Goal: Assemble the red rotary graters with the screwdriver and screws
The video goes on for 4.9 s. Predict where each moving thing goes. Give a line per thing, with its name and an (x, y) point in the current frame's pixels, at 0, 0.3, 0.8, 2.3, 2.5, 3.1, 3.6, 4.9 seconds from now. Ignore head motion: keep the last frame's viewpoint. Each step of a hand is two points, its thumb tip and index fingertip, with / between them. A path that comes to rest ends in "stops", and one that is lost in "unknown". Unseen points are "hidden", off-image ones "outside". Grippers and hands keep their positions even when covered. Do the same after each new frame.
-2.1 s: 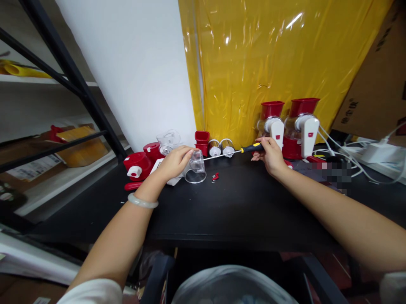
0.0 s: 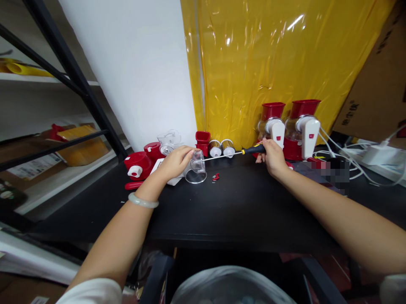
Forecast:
right hand: (261, 138)/(260, 145) (267, 138)/(259, 144) (262, 136)/(259, 142) (257, 157)/(261, 153) (257, 153)/(261, 157) (259, 159)/(260, 151) (258, 148)/(259, 155) (258, 159)/(260, 152)

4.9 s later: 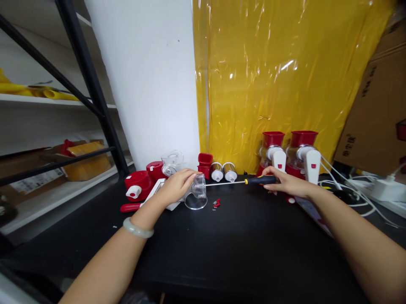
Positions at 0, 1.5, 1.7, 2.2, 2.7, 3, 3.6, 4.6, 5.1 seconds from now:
right hand: (263, 187)/(265, 179) (262, 173)/(263, 180) (260, 173)/(263, 178) (264, 176)/(268, 183) (262, 173)/(267, 177) (263, 184)/(265, 174) (263, 168)/(264, 183) (262, 177)/(263, 173) (263, 179)/(267, 181)

